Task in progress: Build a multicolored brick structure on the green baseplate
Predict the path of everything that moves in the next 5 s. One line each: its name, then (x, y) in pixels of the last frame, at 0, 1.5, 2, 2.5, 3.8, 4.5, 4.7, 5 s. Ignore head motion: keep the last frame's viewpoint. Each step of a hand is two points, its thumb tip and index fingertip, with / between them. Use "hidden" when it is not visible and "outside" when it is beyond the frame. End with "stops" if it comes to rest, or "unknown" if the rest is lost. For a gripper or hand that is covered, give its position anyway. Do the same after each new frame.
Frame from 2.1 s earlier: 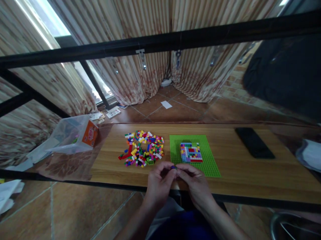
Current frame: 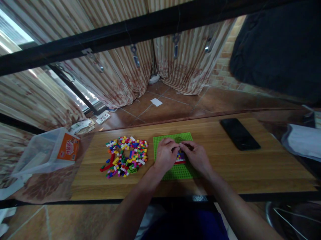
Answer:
right hand: (180, 144)/(179, 145) (186, 146)/(188, 144) (169, 156)/(170, 153) (184, 149)/(185, 145) (184, 152)/(181, 151) (182, 152)/(182, 151) stops

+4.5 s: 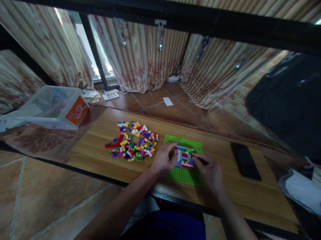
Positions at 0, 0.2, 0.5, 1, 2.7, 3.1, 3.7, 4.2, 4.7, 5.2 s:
stack of small multicolored bricks: hidden hidden hidden hidden hidden hidden (171, 143) (166, 161) (164, 170) (163, 172)
left hand: (177, 155)/(179, 145) (177, 156)/(178, 146) (176, 156)/(178, 146) (177, 156)/(178, 146) (173, 152)/(177, 149) (175, 152)/(179, 149) (170, 149)/(172, 144) (166, 161)/(162, 154) (173, 172)/(171, 168) (170, 172)/(172, 168)
right hand: (193, 157)/(192, 156) (192, 156)/(193, 155) (192, 156)/(193, 155) (193, 156)/(194, 155) (143, 147)/(143, 140) (147, 147)/(142, 144) (172, 145)/(170, 141) (180, 161)/(176, 158) (176, 168)/(172, 164) (172, 170)/(168, 167)

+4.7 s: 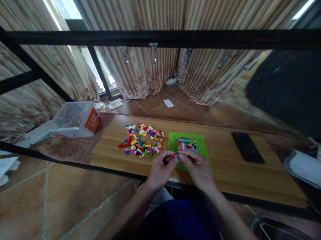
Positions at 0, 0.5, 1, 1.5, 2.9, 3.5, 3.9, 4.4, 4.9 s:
stack of small multicolored bricks: (171, 158) (170, 160) (160, 154) (160, 153) (160, 155) (157, 154) stops
left hand: (178, 159)/(177, 157) (176, 160)/(177, 156) (165, 154)/(166, 151) (163, 153)/(164, 150) (163, 154)/(164, 151) (162, 154)/(162, 151) stops
right hand: (180, 155)/(177, 153) (178, 157)/(174, 156) (198, 151)/(195, 150) (197, 148)/(195, 148) (192, 147)/(194, 147) (167, 153)/(164, 150) (165, 153)/(161, 154) (164, 154)/(161, 155) (193, 145)/(192, 147)

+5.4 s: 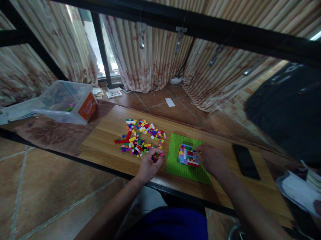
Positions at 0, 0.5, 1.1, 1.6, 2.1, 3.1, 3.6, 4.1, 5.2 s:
right hand: (197, 152)/(195, 153) (196, 153)/(196, 152) (195, 148)/(197, 150) (194, 148)/(196, 148) (174, 157)/(170, 154) (188, 159)/(185, 157) (198, 154)/(195, 158) (195, 156)/(192, 154) (195, 155)/(190, 156)

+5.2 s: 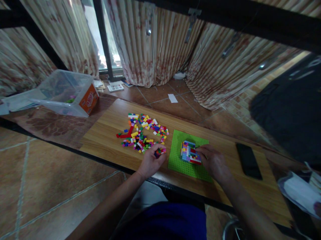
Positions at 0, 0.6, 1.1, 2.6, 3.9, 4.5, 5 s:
right hand: (198, 153)/(193, 153) (202, 149)/(201, 147) (197, 147)/(198, 145) (166, 151)/(163, 151) (198, 148)/(196, 149) (199, 155)/(194, 149) (200, 154)/(194, 149)

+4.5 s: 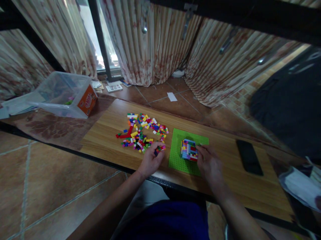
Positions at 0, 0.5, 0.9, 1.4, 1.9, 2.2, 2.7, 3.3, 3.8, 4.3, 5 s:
right hand: (200, 153)/(194, 147) (200, 152)/(194, 147) (171, 150)/(168, 146) (168, 151)/(164, 151) (172, 151)/(170, 151) (170, 151)/(167, 152) (197, 149)/(193, 149) (198, 147)/(196, 151) (200, 152)/(196, 149) (199, 154)/(193, 149) (169, 152)/(166, 149)

